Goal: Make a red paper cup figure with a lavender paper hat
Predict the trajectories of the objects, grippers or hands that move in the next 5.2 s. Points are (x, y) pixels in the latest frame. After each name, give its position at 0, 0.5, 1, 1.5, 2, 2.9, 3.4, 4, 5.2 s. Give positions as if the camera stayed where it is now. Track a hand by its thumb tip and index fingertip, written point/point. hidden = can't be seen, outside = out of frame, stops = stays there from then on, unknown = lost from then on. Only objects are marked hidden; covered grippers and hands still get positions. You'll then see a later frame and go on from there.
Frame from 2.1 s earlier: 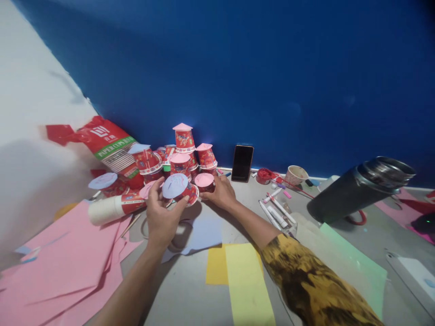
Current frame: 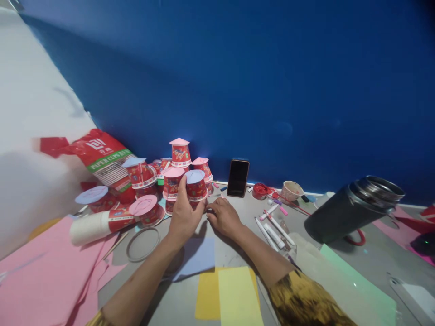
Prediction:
red paper cup with lavender hat: (196, 185) (195, 183) (193, 182) (193, 182) (193, 182) (188, 180) (188, 181) (193, 177) (241, 211)
red paper cup with pink hat: (200, 205) (200, 205) (200, 205) (200, 205) (200, 205) (200, 205) (200, 205) (200, 205) (214, 228)
right hand: (209, 214)/(205, 210) (209, 216)/(205, 206) (210, 217)/(206, 206) (205, 218)/(201, 210) (204, 220)/(200, 212) (181, 185)/(198, 174) (182, 189)/(197, 177) (187, 184)/(198, 175) (236, 218)/(242, 204)

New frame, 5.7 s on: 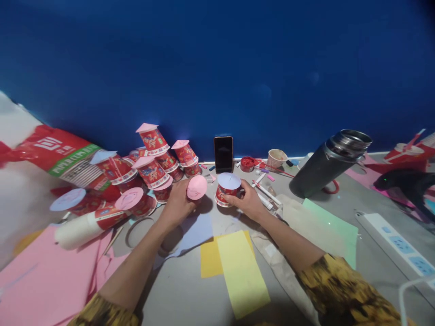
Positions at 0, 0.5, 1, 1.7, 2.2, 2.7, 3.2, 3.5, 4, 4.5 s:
red paper cup with lavender hat: (228, 189) (229, 188) (228, 189) (228, 190) (228, 189) (228, 189) (225, 194) (222, 197) (223, 201) (225, 201)
red paper cup with pink hat: (196, 189) (187, 179) (190, 179) (193, 181) (186, 178) stops
left hand: (200, 195)/(199, 184) (195, 185)/(182, 168) (197, 189)/(192, 172) (189, 184)/(194, 170) (183, 182)/(188, 170) (188, 182)/(189, 168) (220, 199)/(213, 176) (223, 199)/(218, 181) (215, 193)/(217, 188) (223, 197)/(226, 191)
right hand: (224, 196)/(228, 183) (225, 196)/(230, 183) (224, 198)/(228, 183) (224, 198)/(229, 184) (223, 198)/(229, 184) (223, 198)/(229, 184) (221, 205)/(224, 188) (219, 212)/(221, 193) (218, 215)/(220, 195) (219, 213)/(220, 197)

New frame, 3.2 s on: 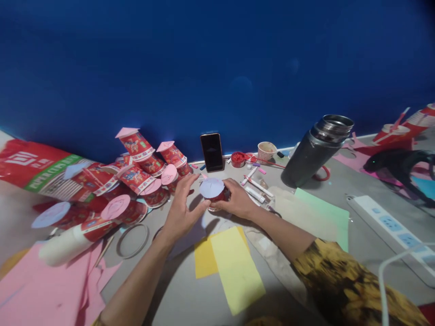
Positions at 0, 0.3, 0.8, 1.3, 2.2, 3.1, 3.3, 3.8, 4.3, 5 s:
red paper cup with lavender hat: (214, 193) (211, 197) (212, 200) (214, 200) (210, 202) stops
left hand: (208, 199)/(200, 176) (211, 199)/(206, 180) (203, 193)/(206, 187) (212, 196)/(215, 190) (195, 197)/(198, 194) (199, 199)/(201, 199) stops
right hand: (211, 205)/(214, 187) (210, 211)/(212, 192) (210, 215)/(211, 194) (211, 213)/(212, 197) (216, 192)/(221, 190) (214, 195)/(219, 191) (214, 196)/(218, 191) (215, 193)/(219, 188) (212, 200)/(216, 193) (212, 199)/(216, 192)

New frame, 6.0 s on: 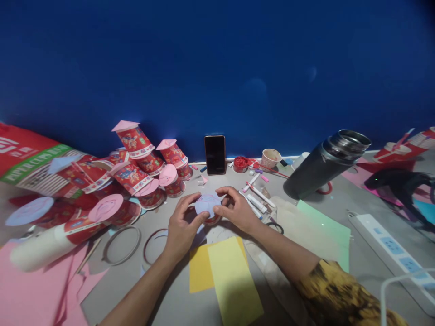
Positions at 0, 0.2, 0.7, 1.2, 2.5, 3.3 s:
red paper cup with lavender hat: (209, 207) (209, 207) (209, 207) (209, 210) (148, 162) (157, 165)
left hand: (205, 209)/(200, 195) (205, 210)/(203, 196) (206, 209)/(205, 196) (218, 219)/(196, 188) (159, 164)/(124, 140) (157, 255)/(158, 248)
right hand: (212, 210)/(216, 194) (213, 210)/(212, 192) (212, 211)/(212, 192) (222, 197)/(220, 188) (220, 199)/(219, 192) (220, 206)/(221, 211)

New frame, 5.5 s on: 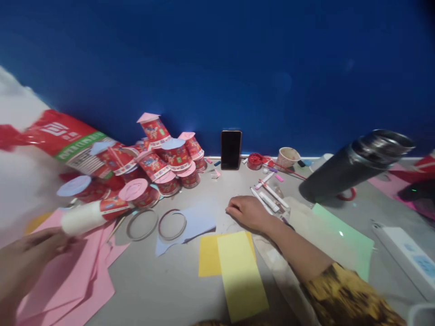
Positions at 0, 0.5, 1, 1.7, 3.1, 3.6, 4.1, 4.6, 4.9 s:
red paper cup without hat: hidden hidden (187, 204) (233, 192) (232, 189) (234, 190) (237, 185) (238, 183) (240, 180)
right hand: (228, 209)/(230, 213) (227, 208)/(230, 212) (219, 229)/(217, 193) (227, 201)/(232, 183) (230, 198)/(234, 183) (230, 197)/(235, 182) (235, 191)/(239, 178) (236, 188)/(241, 176) (240, 184)/(245, 178)

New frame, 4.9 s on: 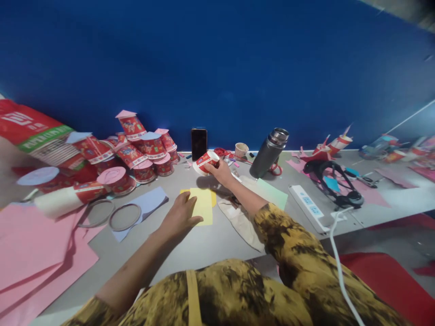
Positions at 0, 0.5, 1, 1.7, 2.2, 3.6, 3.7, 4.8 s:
red paper cup without hat: (205, 163) (213, 180) (185, 186) (181, 185) (186, 191) (187, 194) (187, 194) (186, 189)
left hand: (200, 217)/(198, 202) (201, 202)/(196, 177) (191, 192)/(183, 182) (178, 185)/(181, 184) (187, 188)/(191, 185) (187, 190)/(192, 185) (187, 190)/(191, 185) (181, 186)/(187, 182)
right hand: (205, 164)/(209, 162) (209, 187)/(213, 176) (220, 197)/(218, 191) (205, 197)/(202, 199) (211, 186)/(207, 179) (208, 181)/(205, 181) stops

